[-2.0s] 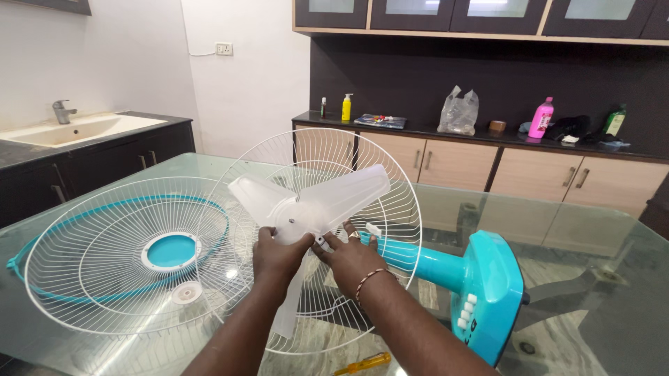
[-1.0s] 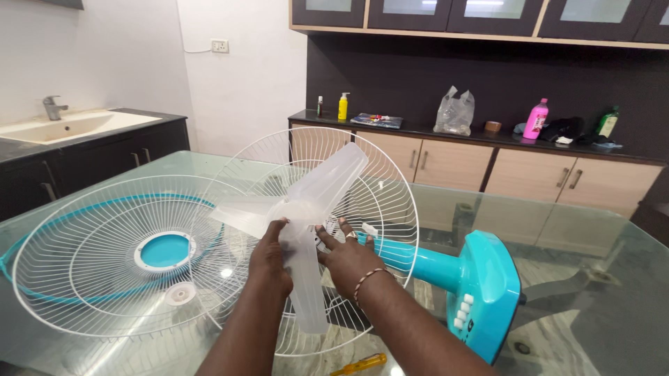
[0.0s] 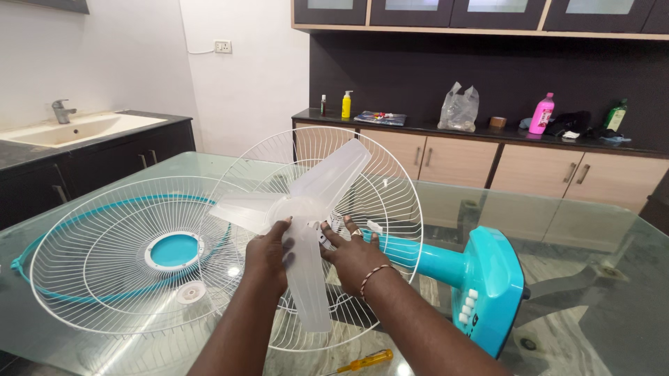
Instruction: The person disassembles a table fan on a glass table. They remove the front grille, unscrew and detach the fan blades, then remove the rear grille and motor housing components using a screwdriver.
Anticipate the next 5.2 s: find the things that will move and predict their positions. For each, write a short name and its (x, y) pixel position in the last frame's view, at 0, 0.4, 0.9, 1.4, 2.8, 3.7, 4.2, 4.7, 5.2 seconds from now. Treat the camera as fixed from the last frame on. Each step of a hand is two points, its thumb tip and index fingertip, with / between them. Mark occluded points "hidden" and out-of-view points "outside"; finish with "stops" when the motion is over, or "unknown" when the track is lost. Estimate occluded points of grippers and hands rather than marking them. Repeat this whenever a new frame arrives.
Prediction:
translucent white three-blade fan rotor: (297, 217) (294, 217) (292, 215) (295, 216) (103, 260) (157, 251) stops
left hand: (289, 221)/(286, 230) (280, 224)/(282, 227) (276, 220)/(284, 230) (264, 218)/(282, 231) (98, 273)/(89, 269) (321, 239)/(322, 206) (300, 243)/(308, 228) (312, 238)/(312, 222) (313, 237)/(305, 225)
right hand: (352, 276)/(315, 249) (350, 280)/(314, 250) (348, 282)/(314, 250) (347, 284)/(312, 247) (354, 279)/(313, 247) (349, 285)/(317, 247) (333, 238)/(323, 196) (314, 252)/(318, 204) (311, 248)/(317, 204)

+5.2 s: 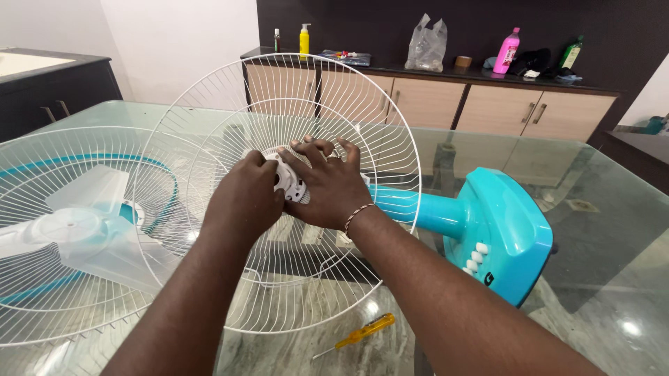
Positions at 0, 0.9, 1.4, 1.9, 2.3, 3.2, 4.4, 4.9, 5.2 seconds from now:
left hand: (282, 192)/(271, 178) (283, 175)/(270, 167) (290, 176)/(272, 166) (286, 165)/(253, 181) (268, 177)/(265, 198) (274, 200)/(268, 163) (268, 195)/(258, 176) (267, 195)/(257, 166) (271, 194)/(265, 156)
right hand: (281, 205)/(284, 152) (284, 207)/(284, 153) (283, 208)/(281, 155) (280, 200)/(283, 157) (279, 188)/(286, 163) (280, 197)/(289, 163) (290, 191)/(284, 158) (289, 194)/(283, 159) (280, 195)/(286, 158)

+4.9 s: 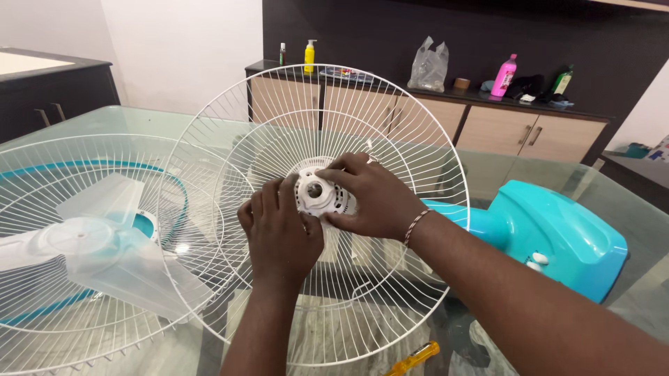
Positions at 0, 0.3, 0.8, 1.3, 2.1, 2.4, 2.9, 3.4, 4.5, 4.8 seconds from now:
left hand: (303, 217)/(294, 185) (307, 216)/(302, 174) (312, 218)/(304, 178) (319, 214)/(291, 186) (313, 194)/(299, 210) (315, 195)/(299, 199) (308, 190)/(294, 160) (310, 187)/(296, 189) (315, 185)/(287, 172) (292, 178)/(284, 176)
right hand: (328, 216)/(322, 178) (316, 218)/(323, 177) (329, 201)/(320, 180) (328, 206)/(323, 170) (311, 213)/(317, 175) (312, 210)/(318, 178) (316, 203)/(298, 170) (328, 203)/(323, 173) (308, 211)/(326, 175) (312, 209)/(307, 179)

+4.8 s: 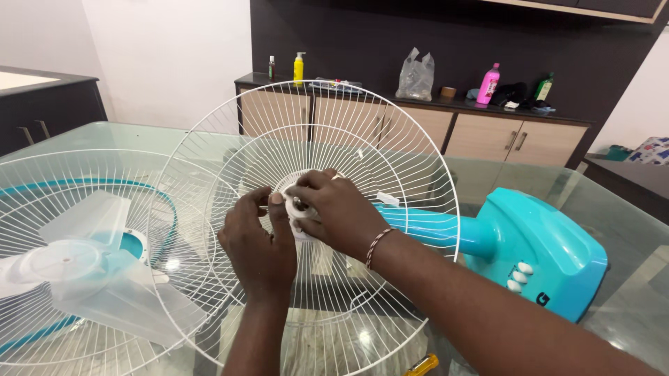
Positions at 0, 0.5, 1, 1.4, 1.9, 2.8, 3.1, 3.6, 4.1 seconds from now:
white wire rear grille with perforated hub: (306, 210) (303, 212) (300, 217) (293, 223) (294, 224) (286, 243) (275, 273) (278, 282) (278, 280)
turquoise fan stand with white motor: (460, 233) (460, 233) (460, 233) (460, 233) (460, 233) (426, 231) (421, 226) (423, 221) (443, 237)
white plastic grille lock nut: (299, 205) (300, 207) (296, 212) (285, 225) (286, 227) (274, 247) (267, 259) (262, 267) (263, 266)
left hand: (277, 198)/(269, 194) (297, 221)/(278, 192) (308, 229)/(286, 188) (302, 232)/(282, 212) (307, 233)/(273, 218) (291, 254)/(256, 239) (288, 263)/(253, 244) (280, 273)/(245, 249) (279, 273)/(246, 251)
right hand: (298, 226)/(292, 196) (305, 228)/(283, 187) (294, 208)/(285, 202) (289, 220)/(288, 217) (366, 184)/(367, 150) (424, 263)/(414, 232) (409, 242)/(404, 208) (437, 229)/(419, 196) (408, 229)/(423, 226)

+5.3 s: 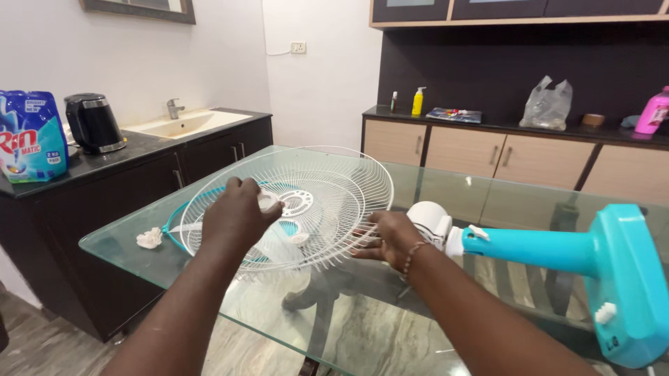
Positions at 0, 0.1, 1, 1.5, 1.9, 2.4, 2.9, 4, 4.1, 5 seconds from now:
white wire rear grille with perforated hub: (294, 203) (287, 207) (267, 218) stops
turquoise fan stand with white motor: (538, 250) (538, 250) (538, 250) (538, 250) (538, 250) (543, 251) (571, 256) (579, 270) (581, 270) (572, 259)
white plastic grille lock nut: (266, 201) (255, 198) hidden hidden (264, 238) stops
yellow-handled screwdriver: (494, 325) (494, 325) (494, 325) (494, 325) (494, 325) (479, 342) (488, 301) (477, 316) stops
left hand: (283, 209)/(255, 196) (273, 203)/(245, 196) (274, 236)/(251, 230) (301, 227)/(303, 216) (410, 271)/(394, 258) (406, 269)/(405, 257) (446, 298)/(440, 283) (456, 317)/(436, 262) (455, 313)/(434, 259) (455, 315)/(427, 248)
right hand: (373, 216)/(363, 223) (352, 215)/(348, 221) (327, 230)/(330, 252) (381, 230)/(379, 236) (440, 296)/(445, 309) (479, 355)/(474, 335) (487, 314)/(492, 295) (459, 307)/(467, 288) (457, 310)/(463, 289) (456, 315)/(462, 298)

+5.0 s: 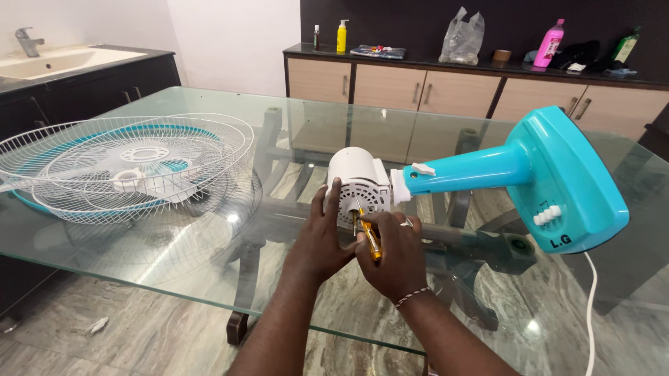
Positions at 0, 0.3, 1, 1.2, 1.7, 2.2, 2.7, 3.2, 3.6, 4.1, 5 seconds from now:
yellow-handled screwdriver: (369, 234) (366, 232) (379, 227) (365, 227) (361, 215) (359, 221) (369, 226) (368, 220) stops
right hand: (362, 240)/(367, 222) (362, 237)/(364, 220) (364, 223)/(374, 223) (357, 226)/(366, 230) (356, 221)/(364, 227) (345, 226)/(355, 203) (367, 228)/(370, 225) (370, 226)/(371, 222) (368, 223)/(367, 221) (362, 234)/(368, 218) (366, 222)/(372, 225)

